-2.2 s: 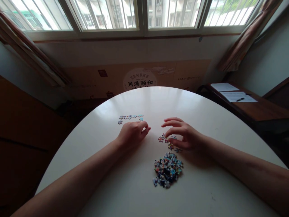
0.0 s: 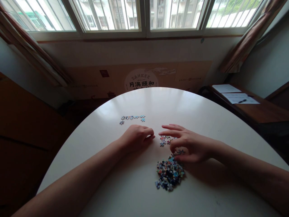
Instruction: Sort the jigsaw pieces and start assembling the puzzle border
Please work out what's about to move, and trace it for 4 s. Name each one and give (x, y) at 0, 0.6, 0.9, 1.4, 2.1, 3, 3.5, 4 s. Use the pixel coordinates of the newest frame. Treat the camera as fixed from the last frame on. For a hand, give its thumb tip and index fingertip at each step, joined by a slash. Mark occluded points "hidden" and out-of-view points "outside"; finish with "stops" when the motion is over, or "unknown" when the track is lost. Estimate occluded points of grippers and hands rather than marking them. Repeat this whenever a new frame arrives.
orange patterned jigsaw piece: (173, 155) (170, 144) stops
pale blue patterned jigsaw piece: hidden hidden hidden (172, 156) (172, 139) (159, 149) (139, 127) (137, 122)
left hand: (153, 136)/(150, 138) (152, 137)/(150, 139) (153, 137)/(150, 139) (152, 136)/(150, 138) (152, 136)/(150, 139) (155, 152)/(158, 152) (136, 128)/(134, 132) (136, 123)/(137, 124)
right hand: (177, 159)/(175, 156) (174, 145)/(172, 147) (181, 132)/(174, 137) (177, 159)/(174, 157) (172, 141)/(174, 141) (176, 126)/(170, 127) (176, 128)/(171, 131) (176, 130)/(171, 133)

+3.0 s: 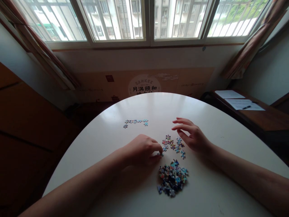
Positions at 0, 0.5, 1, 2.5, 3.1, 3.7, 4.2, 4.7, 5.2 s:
pale blue patterned jigsaw piece: (161, 154) (142, 131) (140, 126) (141, 124) hidden hidden hidden hidden (141, 124)
left hand: (158, 156)/(161, 156) (140, 131)/(138, 135) (139, 127)/(140, 127) (139, 126)/(140, 124) (147, 131)/(150, 131) (146, 130)/(149, 131) (146, 130)/(150, 132) (147, 131)/(150, 132) (150, 134)/(152, 135)
right hand: (179, 131)/(173, 131) (178, 133)/(173, 135) (178, 135)/(173, 137) (179, 134)/(173, 136) (176, 162)/(173, 165) (178, 163)/(173, 165) (178, 162)/(173, 162) (179, 163)/(177, 163) (175, 144)/(174, 145)

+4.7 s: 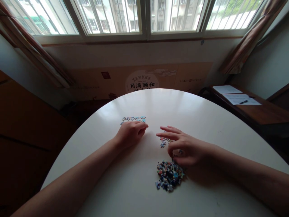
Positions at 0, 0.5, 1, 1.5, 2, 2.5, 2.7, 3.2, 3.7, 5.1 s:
turquoise jigsaw piece: hidden (170, 138) (167, 140) (166, 149) (165, 151) (148, 126) (144, 126) (144, 126) (144, 125) hidden
dark blue jigsaw piece: (173, 159) (174, 156) (174, 156) (174, 156) (174, 156) (174, 156) (174, 156) (174, 156) (174, 156) (172, 150)
left hand: (144, 128)/(147, 129) (147, 130)/(149, 132) (157, 140)/(157, 141) (164, 151)/(161, 148) (166, 153)/(161, 150) (147, 129)/(144, 128) (142, 128)/(140, 127) (141, 128)/(142, 124) (141, 127)/(142, 126) (147, 130)/(145, 133)
right hand: (177, 159)/(174, 159) (172, 140)/(171, 141) (169, 141)/(171, 139) (167, 150)/(171, 148) (166, 152)/(170, 149) (173, 139)/(169, 137) (174, 137)/(169, 137) (174, 137)/(169, 138) (176, 134)/(170, 135) (177, 146)/(173, 151)

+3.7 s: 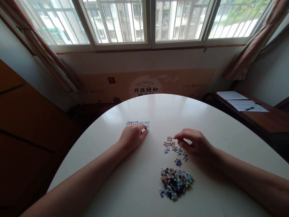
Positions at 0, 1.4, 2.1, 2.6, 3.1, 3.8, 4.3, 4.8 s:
dark blue jigsaw piece: (178, 162) (176, 156) (166, 160) (140, 138) (137, 127) stops
left hand: (146, 131)/(146, 130) (152, 135)/(149, 137) (153, 159)/(168, 165) (136, 138)/(139, 142) (135, 128)/(135, 131) (134, 121)/(135, 122) (133, 119)/(133, 120) (146, 132)/(144, 133)
right hand: (181, 140)/(175, 141) (181, 152)/(177, 157) (184, 141)/(179, 148) (181, 141)/(178, 149) (181, 141)/(177, 148) (183, 140)/(179, 147) (184, 135)/(181, 141) (185, 136)/(179, 141)

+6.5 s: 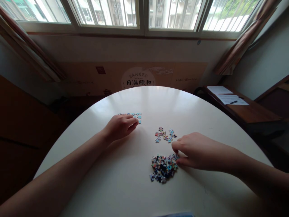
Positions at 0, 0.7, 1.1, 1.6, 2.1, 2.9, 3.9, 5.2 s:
bright blue jigsaw piece: (177, 156) hidden hidden hidden hidden (182, 150) stops
grey multicoloured jigsaw piece: hidden (172, 157) (173, 156) (165, 146) (161, 146) (125, 121) (123, 131) (120, 122)
left hand: (136, 123)/(136, 125) (136, 123)/(135, 126) (137, 123)/(136, 126) (158, 145)/(158, 142) (159, 146)/(160, 148) (125, 124)/(127, 127) (118, 133)/(122, 135) (120, 123)/(123, 123)
right hand: (180, 160)/(184, 158) (178, 156)/(179, 159) (179, 155)/(178, 157) (168, 148)/(169, 149) (164, 148)/(166, 150) (174, 122)/(173, 122) (177, 117)/(175, 118) (176, 116)/(175, 117)

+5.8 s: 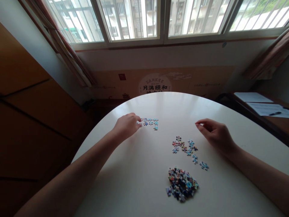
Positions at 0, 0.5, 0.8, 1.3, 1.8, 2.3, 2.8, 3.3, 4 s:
dark reddish jigsaw piece: hidden hidden hidden hidden hidden hidden hidden (171, 173) (151, 144)
left hand: (140, 124)/(140, 123) (139, 125)/(140, 125) (140, 124)/(139, 122) (140, 124)/(141, 125) (167, 150)/(162, 151) (171, 148)/(165, 150) (173, 157)/(172, 150) (170, 185)/(174, 168) (152, 149)/(151, 146)

